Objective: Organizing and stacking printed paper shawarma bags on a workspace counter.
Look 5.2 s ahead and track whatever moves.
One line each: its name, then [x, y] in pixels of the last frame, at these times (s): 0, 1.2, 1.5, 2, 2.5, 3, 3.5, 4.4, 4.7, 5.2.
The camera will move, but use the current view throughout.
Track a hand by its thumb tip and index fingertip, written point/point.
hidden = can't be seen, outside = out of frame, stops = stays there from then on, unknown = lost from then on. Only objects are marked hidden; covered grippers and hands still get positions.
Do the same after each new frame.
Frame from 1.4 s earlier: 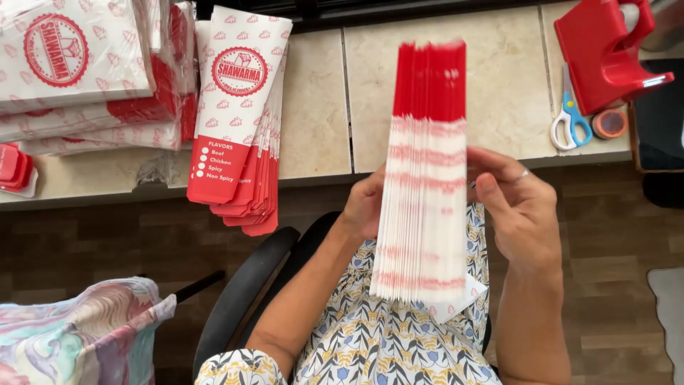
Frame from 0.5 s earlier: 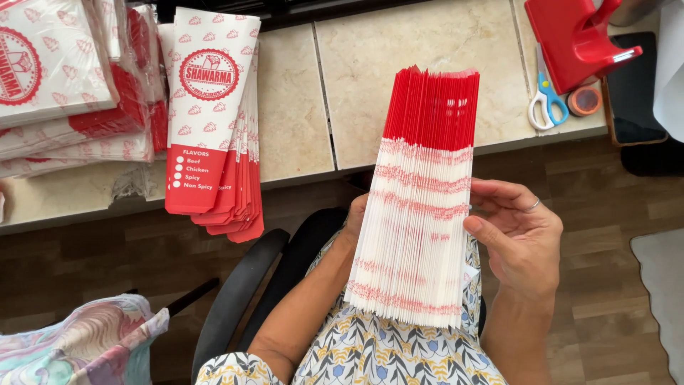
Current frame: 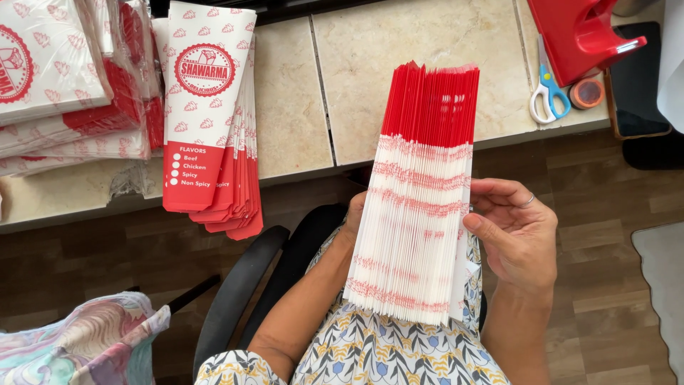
left hand: [360, 213]/[372, 211] [357, 216]/[368, 213] [355, 218]/[365, 215] [353, 223]/[362, 220] stops
right hand: [467, 220]/[477, 184] [464, 222]/[474, 193] [467, 217]/[477, 187] [459, 226]/[470, 198] [462, 226]/[471, 201] [457, 228]/[467, 206] [456, 231]/[464, 209] [454, 231]/[463, 211] [453, 230]/[462, 214] [455, 229]/[463, 217]

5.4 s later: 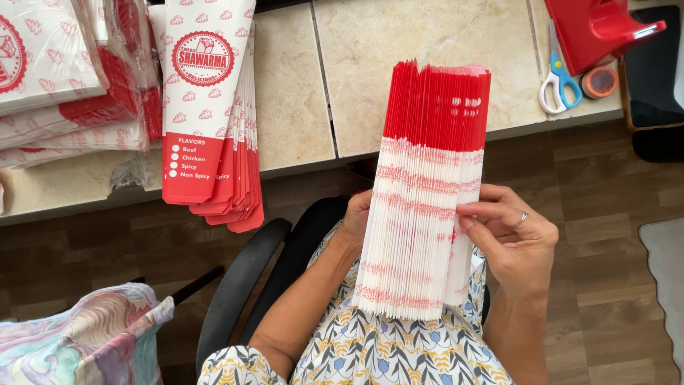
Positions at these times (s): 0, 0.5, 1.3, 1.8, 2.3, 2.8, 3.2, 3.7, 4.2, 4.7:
left hand: [352, 218]/[359, 214] [353, 218]/[359, 214] [351, 218]/[357, 215] [351, 219]/[356, 215] [351, 218]/[356, 214] [350, 218]/[355, 214] [350, 218]/[354, 214] [387, 204]/[393, 199] [391, 209]/[396, 202] [389, 212]/[397, 204]
right hand: [464, 218]/[466, 208] [459, 224]/[466, 209] [462, 219]/[463, 210] [455, 227]/[462, 213] [451, 229]/[461, 212] [453, 227]/[462, 208] [458, 218]/[460, 208] [459, 223]/[462, 211] [445, 228]/[456, 214] [451, 223]/[453, 215]

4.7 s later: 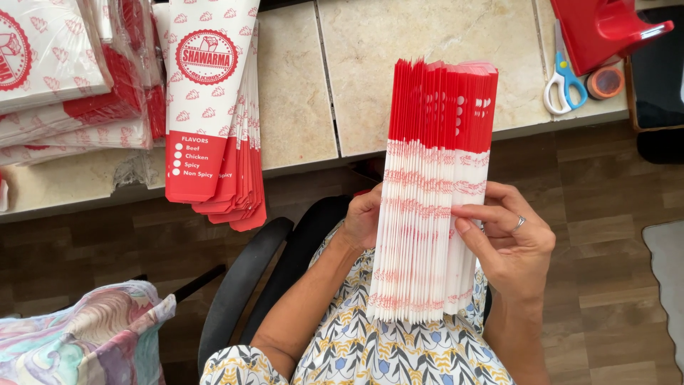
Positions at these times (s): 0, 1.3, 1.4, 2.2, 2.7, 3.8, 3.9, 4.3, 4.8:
left hand: [392, 208]/[400, 199] [393, 209]/[415, 182] [392, 208]/[415, 178] [394, 204]/[420, 168] [397, 202]/[425, 165] stops
right hand: [455, 218]/[457, 211] [452, 220]/[457, 212] [453, 219]/[457, 211] [453, 220]/[458, 210] [455, 219]/[458, 212] [447, 228]/[457, 214] [448, 225]/[456, 211] [445, 229]/[456, 213] [456, 223]/[456, 214]

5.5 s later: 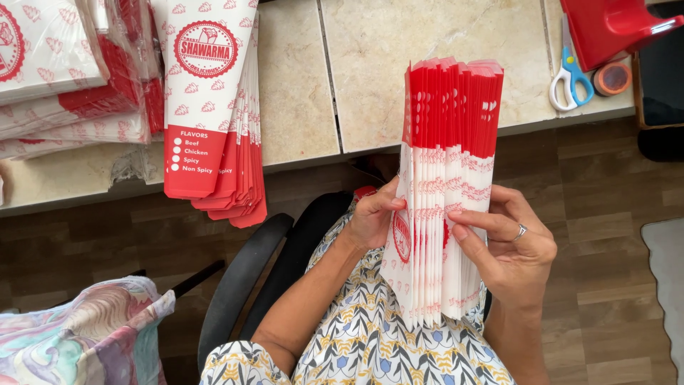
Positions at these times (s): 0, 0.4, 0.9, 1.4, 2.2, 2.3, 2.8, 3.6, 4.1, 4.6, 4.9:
thick stack of red and white shawarma bags: [446, 191] [447, 190] [446, 190] [446, 190] [430, 154] [419, 136] [406, 77] [410, 79] [418, 82] [419, 96] [419, 97]
left hand: [404, 203]/[430, 169] [404, 203]/[430, 169] [407, 204]/[432, 168] [405, 205]/[431, 167] [414, 190]/[406, 151] [411, 174]/[398, 138] [431, 127]/[376, 87] [386, 76]/[380, 29] [366, 107]/[372, 28] [379, 106]/[365, 49] [368, 107]/[367, 52]
right hand: [454, 225]/[457, 217] [447, 228]/[457, 216] [443, 234]/[456, 216] [450, 228]/[456, 213] [438, 227]/[496, 143] [453, 193]/[469, 135] [443, 63]/[415, 42] [410, 90]/[426, 28] [444, 102]/[446, 24] [457, 96]/[456, 59] [448, 99]/[446, 69]

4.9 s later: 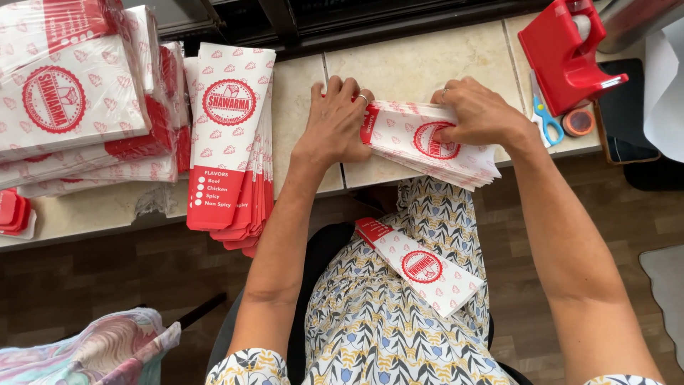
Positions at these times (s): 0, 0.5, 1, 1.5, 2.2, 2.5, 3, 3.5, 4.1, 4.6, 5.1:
thick stack of red and white shawarma bags: [413, 136] [466, 45] [481, 65] [505, 79] [522, 96] [523, 99] [479, 122] stops
red and white shawarma paper bag: [417, 263] [417, 263] [417, 263] [417, 263] [417, 263] [417, 263] [411, 263] [409, 263] [406, 163] [372, 96] [384, 114]
red and white shawarma paper bag: hidden hidden hidden hidden hidden hidden hidden hidden hidden [364, 132] [376, 149]
left hand: [368, 145]/[366, 100] [450, 101]/[397, 21] [440, 113]/[424, 52] [495, 111]/[480, 89] [514, 124]/[488, 81] [522, 116]/[507, 68] [370, 259]/[407, 230] [373, 268]/[404, 237] [353, 209]/[347, 165] [338, 134]/[319, 143] [320, 116]/[315, 129]
right hand: [437, 138]/[435, 114] [457, 95]/[477, 67] [431, 123]/[463, 79] [507, 110]/[528, 95] [533, 120]/[558, 104] [574, 134]/[592, 123] [417, 301]/[415, 266] [435, 305]/[429, 284] [477, 146]/[477, 153] [382, 97]/[391, 82] [373, 111]/[379, 127]

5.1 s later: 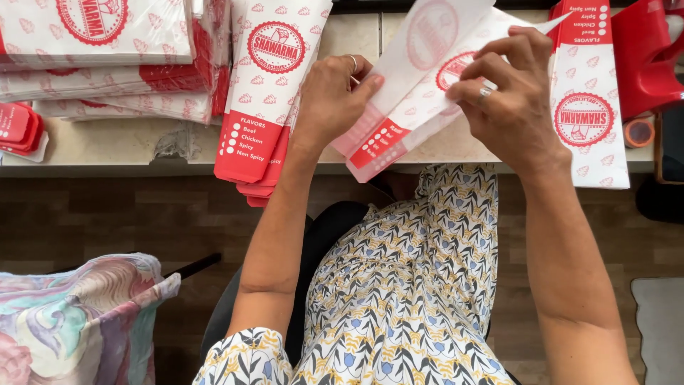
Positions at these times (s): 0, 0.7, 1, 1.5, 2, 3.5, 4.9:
red and white shawarma paper bag: [444, 88] [443, 69] [443, 58] [428, 85] [419, 87] [408, 104] [408, 108]
red and white shawarma paper bag: [433, 123] [399, 94] [402, 106] [406, 122] [414, 125] hidden hidden
left hand: [380, 77]/[371, 90] [392, 123]/[391, 104] [390, 124]/[386, 115] [388, 138]/[380, 140] [387, 129]/[377, 123] [374, 126]/[374, 84] [383, 137]/[382, 127]

